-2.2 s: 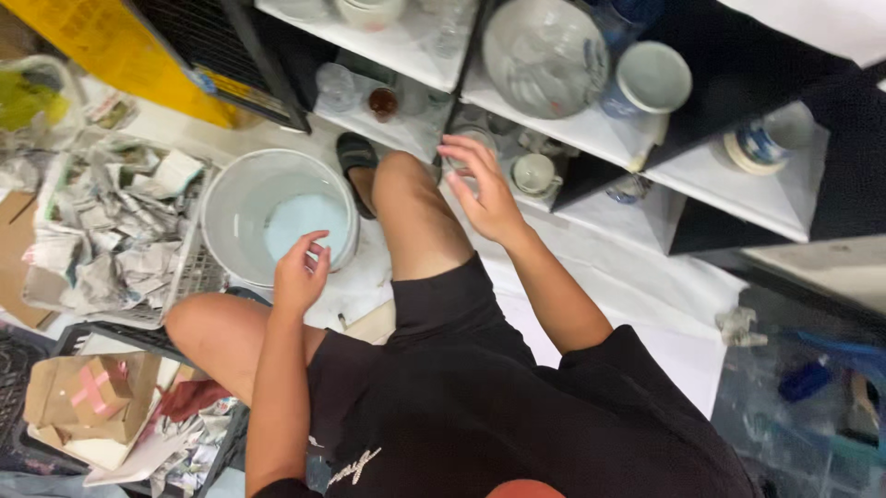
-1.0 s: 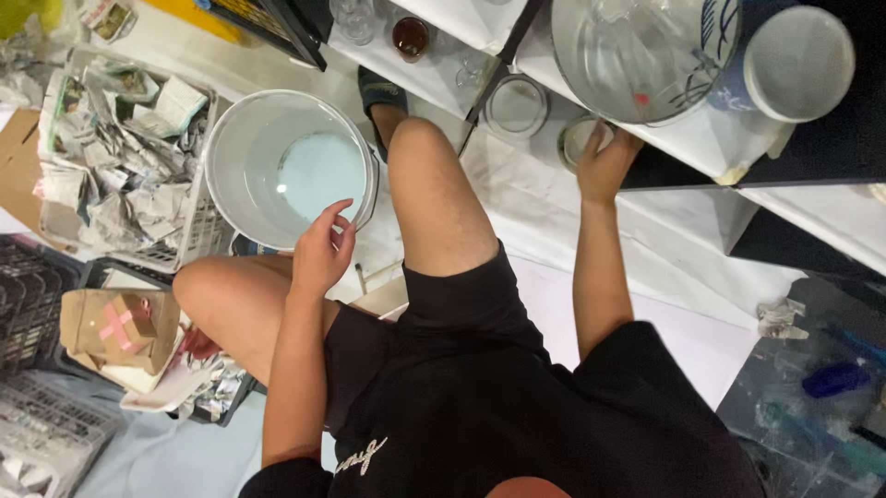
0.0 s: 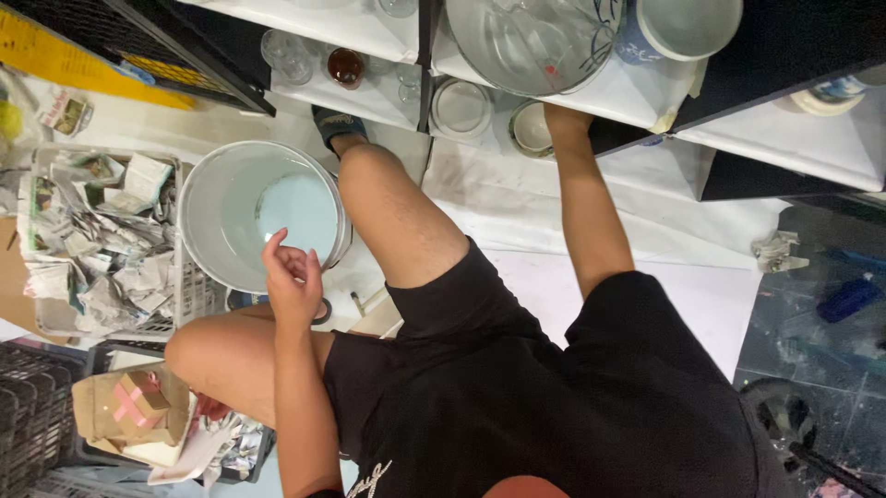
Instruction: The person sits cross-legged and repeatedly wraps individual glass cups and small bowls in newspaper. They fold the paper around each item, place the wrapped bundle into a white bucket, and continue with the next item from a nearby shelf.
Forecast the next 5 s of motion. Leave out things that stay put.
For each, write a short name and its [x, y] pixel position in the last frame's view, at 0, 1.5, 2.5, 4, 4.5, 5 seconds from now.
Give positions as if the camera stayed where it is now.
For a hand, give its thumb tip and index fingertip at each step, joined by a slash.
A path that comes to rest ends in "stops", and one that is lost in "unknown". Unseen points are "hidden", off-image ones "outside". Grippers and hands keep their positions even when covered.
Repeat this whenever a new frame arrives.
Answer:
newspaper sheet: hidden [231, 333] [245, 332] [304, 258] [300, 284] [391, 287]
ribbed glass cup: hidden hidden hidden [322, 305] [535, 125] hidden
left hand: [312, 252]/[281, 228] [201, 354]/[218, 305] [210, 333]/[236, 294] [249, 282]/[254, 275] [273, 262]/[276, 242] [353, 258]/[365, 236]
right hand: [555, 84]/[559, 71] [274, 333]/[252, 339] [244, 350]/[213, 367] [337, 313]/[314, 314] [534, 142]/[544, 144] [547, 91]/[560, 78]

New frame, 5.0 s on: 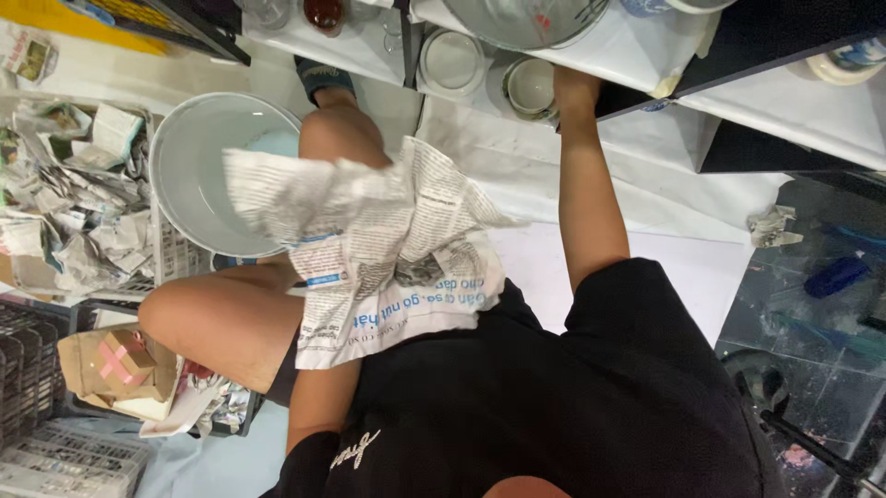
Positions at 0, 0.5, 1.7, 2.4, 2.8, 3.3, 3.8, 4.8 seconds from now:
newspaper sheet: [381, 249] [418, 252] [314, 310] [227, 277] [192, 266] [194, 255] [189, 253] [199, 284]
left hand: [341, 217]/[354, 194] [380, 226]/[397, 206] [278, 270]/[285, 251] [190, 339]/[196, 330] [162, 345]/[145, 334] [165, 348]/[143, 344] [167, 340]/[156, 327] [173, 341]/[172, 333]
right hand: [559, 43]/[574, 29] [539, 21]/outside [264, 268]/[241, 276] [224, 222]/[229, 217] [233, 205]/[237, 199] [233, 186]/[243, 183] [231, 174]/[225, 185] [230, 202]/[226, 200]

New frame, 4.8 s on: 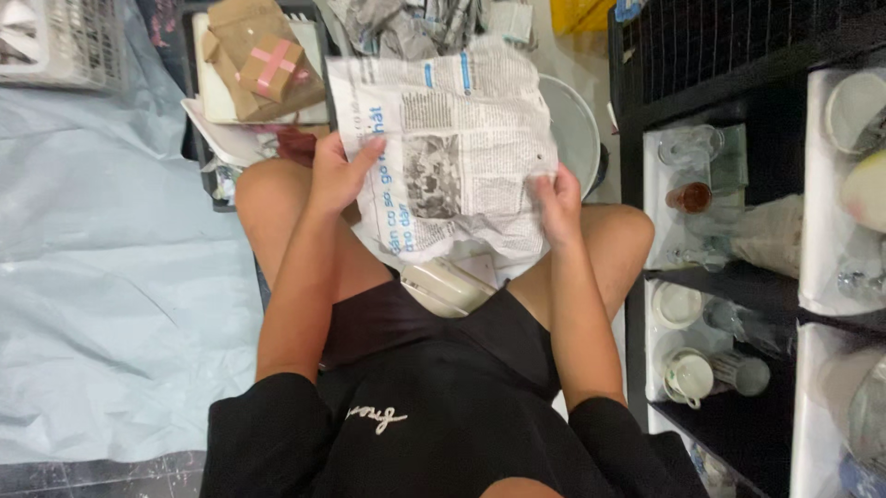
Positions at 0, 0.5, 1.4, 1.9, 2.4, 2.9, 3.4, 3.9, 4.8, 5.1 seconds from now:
newspaper sheet: [446, 152] [451, 165] [483, 154] [491, 145] [481, 177] [460, 196] [476, 176] [498, 216] [484, 209] [483, 211]
left hand: [379, 142]/[382, 135] [388, 151]/[388, 141] [417, 158]/[418, 142] [417, 156]/[420, 137] [404, 165]/[405, 168] [368, 186]/[378, 177] [486, 203]/[487, 184] [455, 196]/[452, 183] [462, 219]/[462, 203] [441, 191]/[440, 183]
right hand: [540, 170]/[532, 158] [535, 160]/[538, 147] [545, 178]/[549, 162] [554, 162]/[566, 139] [572, 156]/[570, 141] [545, 174]/[557, 153] [524, 201]/[518, 182] [558, 161]/[561, 157] [496, 235]/[503, 177] [559, 168]/[555, 154]

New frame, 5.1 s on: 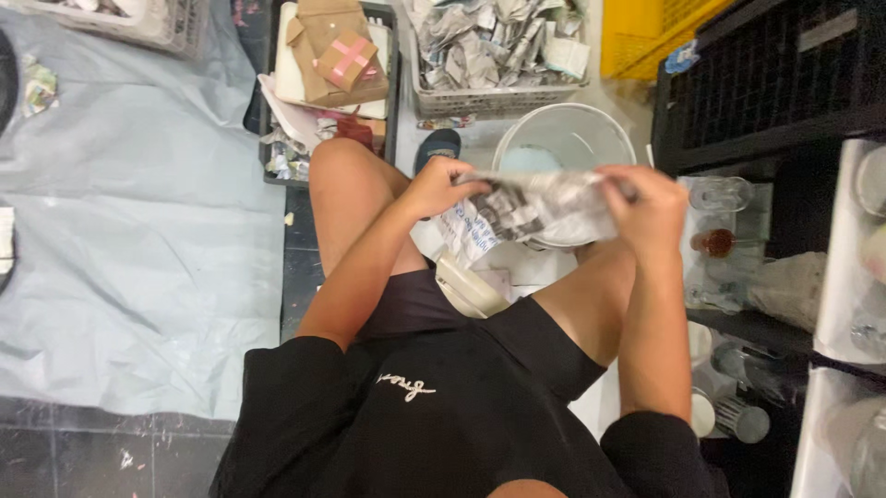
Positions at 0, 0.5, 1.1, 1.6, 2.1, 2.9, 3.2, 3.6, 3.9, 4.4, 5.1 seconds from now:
newspaper sheet: [526, 210] [520, 153] [555, 167] [524, 179] [551, 150] [532, 158] [541, 145] [523, 196] [522, 198] [503, 216] [500, 208]
left hand: [486, 186]/[485, 179] [481, 158]/[483, 155] [494, 175]/[494, 168] [480, 153]/[480, 156] [501, 157]/[505, 147] [495, 155]/[500, 145] [482, 154]/[488, 146] [482, 158]/[489, 161] [476, 174]/[498, 168] [511, 180]/[508, 170] [491, 167]/[491, 158]
right hand: [609, 180]/[609, 165] [533, 187]/[553, 165] [548, 193]/[561, 178] [557, 187]/[557, 188] [550, 191]/[553, 181] [556, 179]/[557, 171] [559, 176]/[559, 170] [577, 170]/[574, 146] [554, 177]/[566, 151] [531, 181]/[546, 153] [536, 190]/[535, 181]

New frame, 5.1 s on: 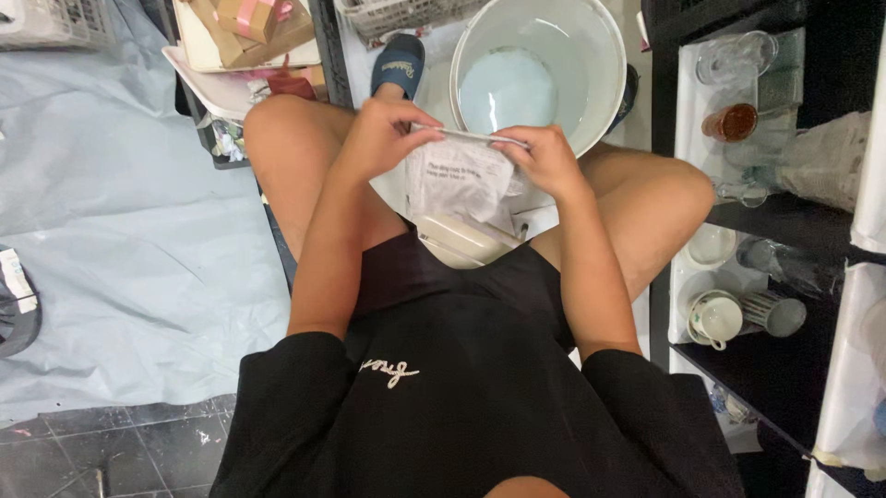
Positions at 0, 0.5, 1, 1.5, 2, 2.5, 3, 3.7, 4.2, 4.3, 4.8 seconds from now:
newspaper sheet: [461, 177] [462, 162] [493, 150] [479, 170] [483, 166] [475, 183] [521, 175] [476, 204] [480, 203] [477, 203] [511, 182]
left hand: [438, 135]/[436, 126] [422, 115]/[412, 110] [435, 123]/[431, 115] [471, 145]/[462, 140] [470, 144]/[461, 142] [476, 161]/[467, 153] [466, 143]/[464, 147] [472, 148]/[471, 137] [477, 147]/[474, 139] [478, 147]/[474, 139] [471, 149]/[468, 144]
right hand: [499, 147]/[498, 138] [508, 137]/[507, 128] [544, 115]/[547, 108] [497, 167]/[515, 113] [507, 157]/[515, 134] [502, 140]/[502, 128] [577, 111]/[569, 110] [495, 139]/[491, 135] [497, 137]/[495, 134] [494, 139]/[492, 135] [549, 110]/[543, 109]

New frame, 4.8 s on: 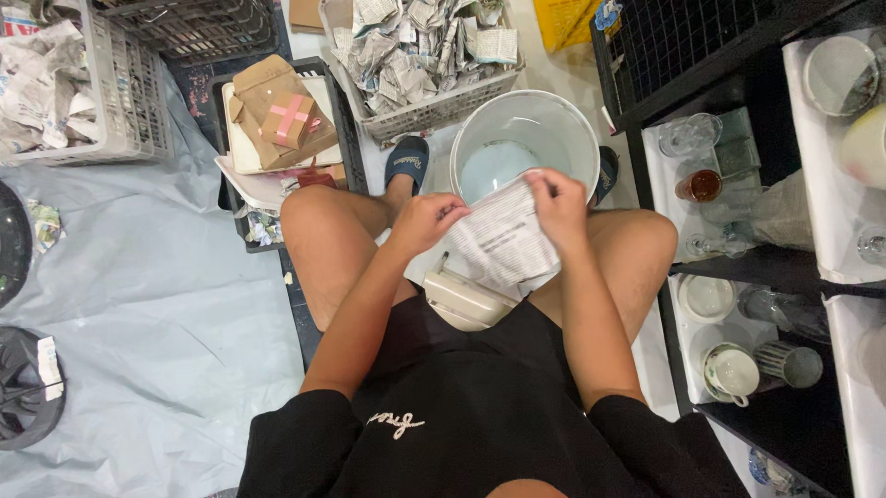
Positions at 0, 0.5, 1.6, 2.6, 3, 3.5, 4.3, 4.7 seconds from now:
newspaper sheet: [505, 238] [487, 195] [474, 210] [468, 223] [480, 212] [477, 204] [487, 206] [488, 189]
left hand: [467, 212]/[465, 208] [459, 207]/[460, 199] [437, 197]/[443, 189] [463, 201]/[461, 196] [449, 197]/[448, 193] [436, 172]/[436, 175] [460, 199]/[451, 170] [460, 188]/[460, 180]
right hand: [532, 176]/[528, 175] [520, 188]/[540, 151] [502, 191]/[499, 186] [483, 194]/[484, 186] [503, 183]/[503, 178] [496, 195]/[510, 162] [509, 193]/[510, 185] [491, 211]/[500, 185]

